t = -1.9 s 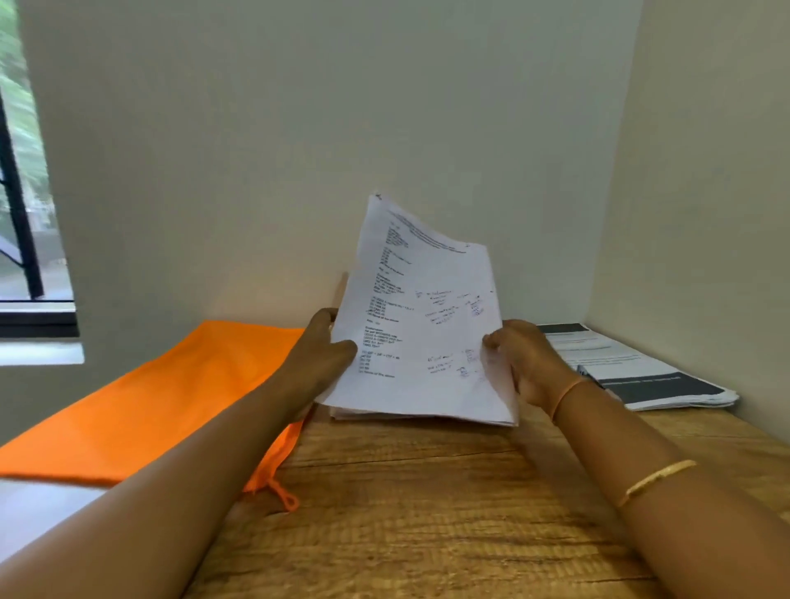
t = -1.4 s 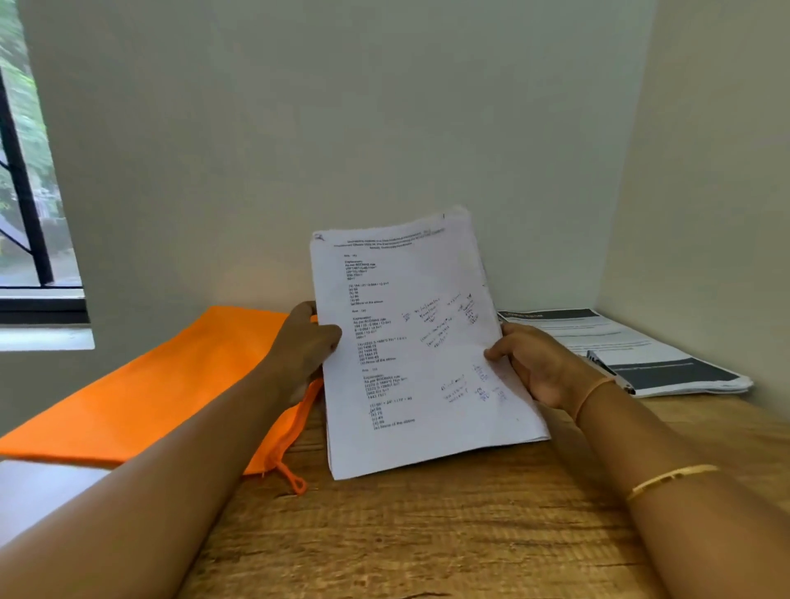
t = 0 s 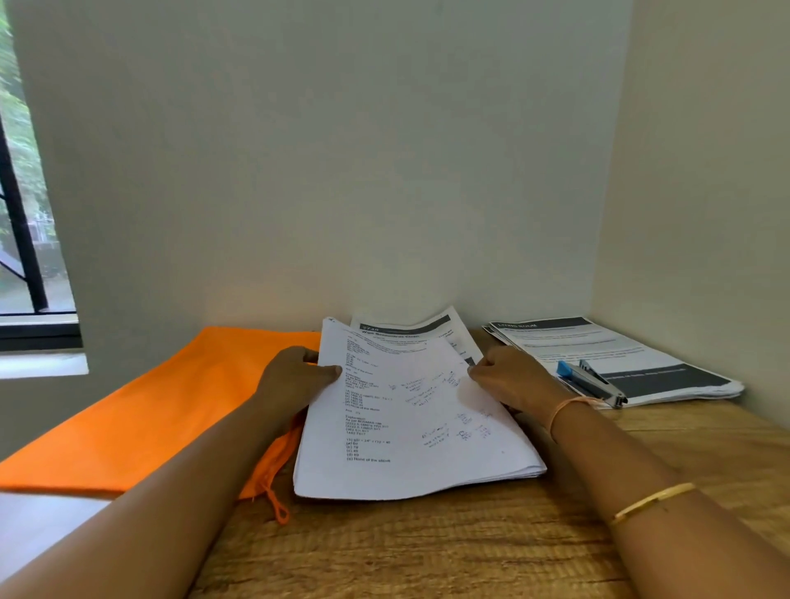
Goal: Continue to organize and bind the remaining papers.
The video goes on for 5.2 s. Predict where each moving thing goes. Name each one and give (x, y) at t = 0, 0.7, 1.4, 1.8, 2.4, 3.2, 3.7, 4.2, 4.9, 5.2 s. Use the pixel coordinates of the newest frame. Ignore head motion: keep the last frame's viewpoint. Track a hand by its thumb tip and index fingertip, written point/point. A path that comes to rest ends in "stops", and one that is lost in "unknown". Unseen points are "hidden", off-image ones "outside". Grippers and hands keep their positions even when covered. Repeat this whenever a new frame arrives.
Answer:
stack of printed papers: (405, 417) (400, 363) (376, 447) (329, 349) (305, 326) (287, 305) (385, 335) (405, 331) (369, 409) (370, 405)
printed sheet with handwritten sums: hidden hidden (429, 319) (465, 386) (464, 397) (466, 403) (481, 446) stops
left hand: (340, 368)/(332, 366) (332, 322)/(325, 314) (328, 330)/(344, 325) (274, 321)/(284, 326) (236, 324)/(247, 326) (217, 330)/(220, 326) (310, 312)/(324, 319) (338, 322)/(348, 309) (337, 319)/(355, 321) (357, 330)/(368, 332)
right hand: (471, 367)/(475, 379) (473, 340)/(470, 343) (503, 326)/(490, 337) (531, 367)/(522, 375) (416, 410)/(422, 365) (425, 371)/(429, 373) (451, 330)/(449, 346) (481, 330)/(475, 330) (497, 322)/(489, 334) (499, 318)/(489, 325)

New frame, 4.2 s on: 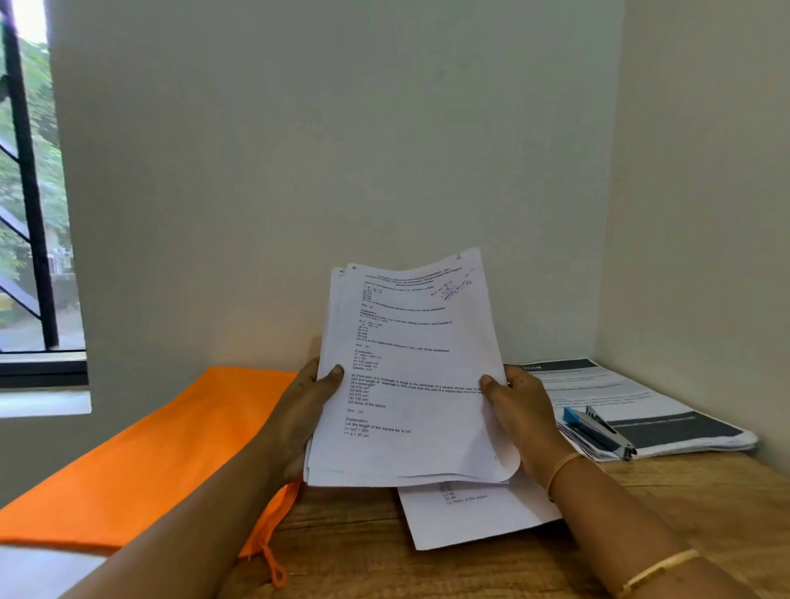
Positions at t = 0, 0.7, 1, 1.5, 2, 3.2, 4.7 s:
stack of printed papers: (407, 377) (371, 458) (371, 454) (392, 427) (293, 322) (352, 322) (405, 332)
printed sheet with corner note: hidden (429, 344) (436, 338) (459, 341) (461, 388) (472, 485) (472, 485)
left hand: (342, 367)/(352, 354) (341, 365)/(358, 366) (360, 377)/(371, 377) (395, 434)/(387, 392) (250, 371)/(252, 355) (307, 367)/(302, 348) (328, 355)/(338, 360)
right hand: (484, 376)/(478, 375) (500, 368)/(492, 379) (502, 365)/(492, 371) (521, 365)/(506, 370) (536, 407)/(522, 401) (497, 360)/(500, 381) (485, 370)/(480, 390)

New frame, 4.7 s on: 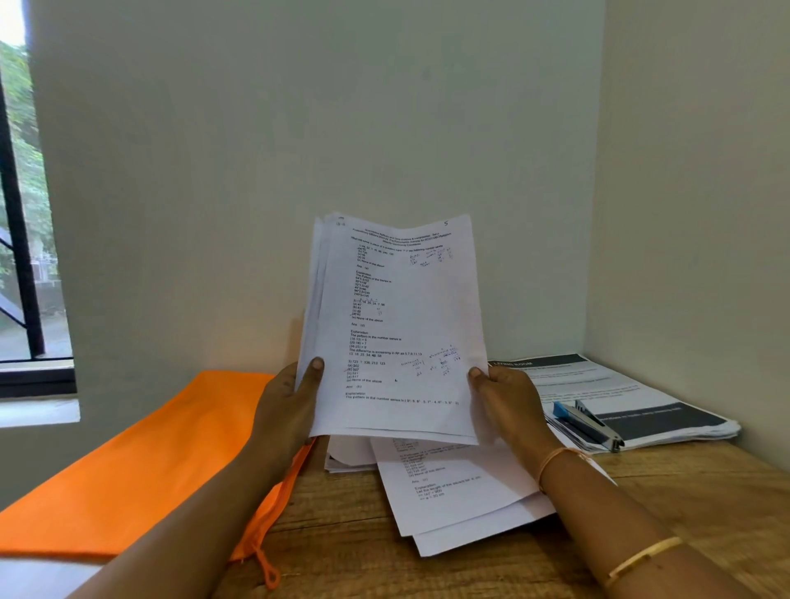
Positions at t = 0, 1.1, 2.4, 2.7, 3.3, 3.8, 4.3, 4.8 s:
stack of printed papers: (395, 331) (284, 317) (404, 335) (405, 342) (286, 322) (311, 322) (344, 323) (394, 337)
printed sheet with margin notes: hidden (447, 414) (435, 483) (435, 483) hidden hidden hidden hidden
printed sheet with logo: hidden hidden hidden hidden (464, 415) (457, 452) (464, 519) (464, 519)
left hand: (319, 356)/(329, 361) (224, 359)/(237, 372) (320, 356)/(332, 366) (315, 360)/(330, 367) (226, 360)/(240, 375) (240, 358)/(255, 366) (273, 355)/(287, 362) (313, 355)/(329, 364)
right hand: (475, 367)/(470, 388) (529, 412)/(518, 413) (477, 367)/(491, 385) (488, 362)/(486, 393) (538, 393)/(533, 395) (524, 407)/(524, 403) (486, 359)/(489, 384) (463, 372)/(477, 393)

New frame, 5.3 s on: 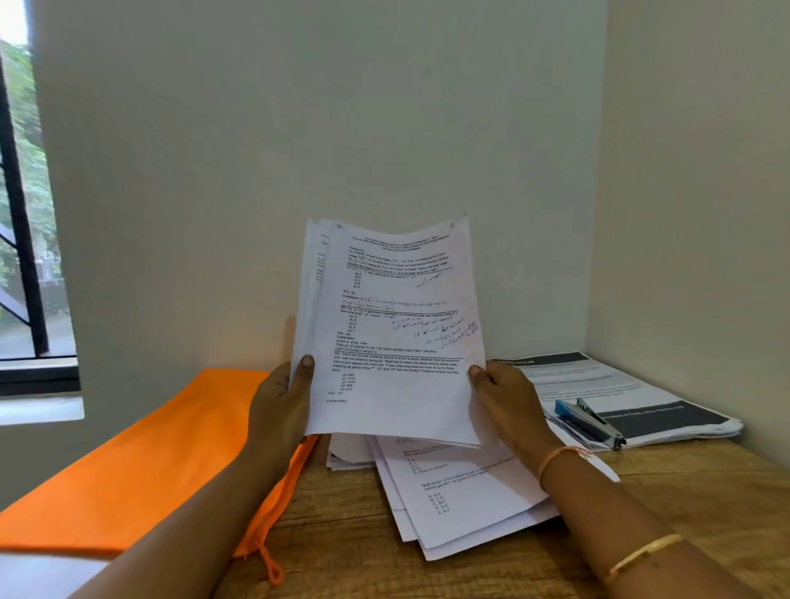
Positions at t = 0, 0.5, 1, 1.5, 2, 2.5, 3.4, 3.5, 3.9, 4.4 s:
stack of printed papers: (393, 333) (328, 333) (289, 329) (300, 300) (387, 324) (395, 329) (377, 334) (377, 334) (469, 292) (447, 349)
printed sheet with handwritten lines: hidden (444, 351) (455, 422) (448, 473) stops
printed sheet with grid: hidden hidden hidden hidden hidden hidden hidden hidden (390, 329) (326, 314)
left hand: (308, 354)/(322, 366) (277, 358)/(289, 367) (224, 369)/(234, 384) (235, 347)/(250, 364) (303, 349)/(316, 361) (312, 353)/(325, 367) (316, 362)/(317, 365) (314, 363)/(319, 368) (314, 364)/(330, 369) (263, 360)/(277, 357)
right hand: (474, 363)/(478, 391) (530, 379)/(512, 380) (534, 412)/(525, 412) (515, 388)/(518, 379) (466, 362)/(463, 370) (468, 375)/(471, 385) (470, 369)/(458, 336) (471, 369)/(456, 327) (474, 365)/(453, 349) (513, 366)/(505, 326)

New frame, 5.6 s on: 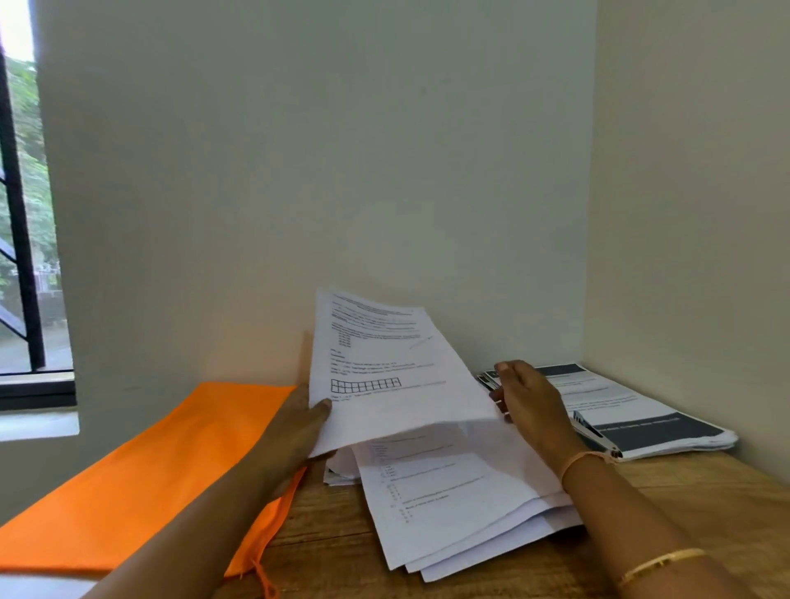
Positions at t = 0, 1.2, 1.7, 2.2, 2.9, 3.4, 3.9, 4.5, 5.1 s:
stack of printed papers: (451, 482) (428, 460) (421, 365) (417, 381) (398, 441) (394, 487) (407, 493) (410, 504) (412, 530)
printed sheet with grid: (385, 373) (415, 435) (418, 350) hidden hidden hidden (408, 483) (414, 485) (412, 509)
left hand: (330, 397)/(338, 380) (376, 460)/(372, 415) (356, 392)/(344, 341) (356, 368)/(345, 333) (325, 405)/(334, 408) (314, 443)/(315, 428) (323, 450)/(320, 380) (403, 489)/(404, 458) (399, 469)/(381, 404)
right hand: (502, 365)/(492, 376) (467, 430)/(468, 378) (489, 369)/(481, 356) (482, 349)/(484, 337) (456, 406)/(449, 397) (461, 438)/(460, 439) (471, 418)/(471, 428) (450, 410)/(448, 403) (435, 396)/(425, 411)

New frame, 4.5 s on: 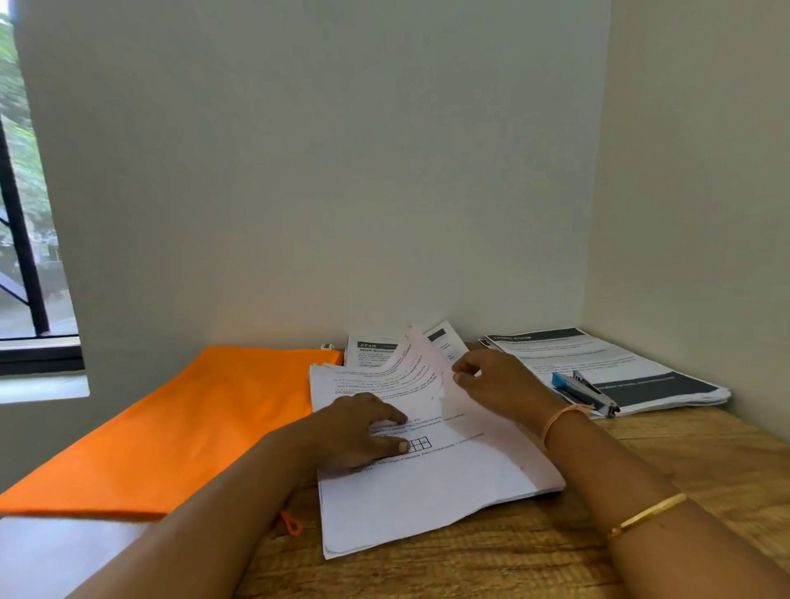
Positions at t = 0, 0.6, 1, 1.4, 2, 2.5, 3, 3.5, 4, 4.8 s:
stack of printed papers: (420, 451) (426, 468) stops
printed sheet with grid: (420, 438) (419, 459) (383, 376) (424, 467) (405, 484) (408, 477) (409, 488) stops
left hand: (409, 442)/(409, 414) (406, 423)/(387, 363) (360, 333)/(364, 372) (376, 374)/(389, 388) (365, 398)/(318, 343) (363, 431)/(407, 386) (423, 423)/(409, 395) (426, 434)/(409, 396) stops
right hand: (455, 368)/(452, 363) (441, 354)/(431, 369) (405, 405)/(392, 412) (423, 361)/(398, 364) (382, 436)/(367, 409) (464, 379)/(456, 371) (451, 382)/(445, 382) (439, 400)/(434, 385) (439, 401)/(434, 383) (426, 390)/(430, 358)

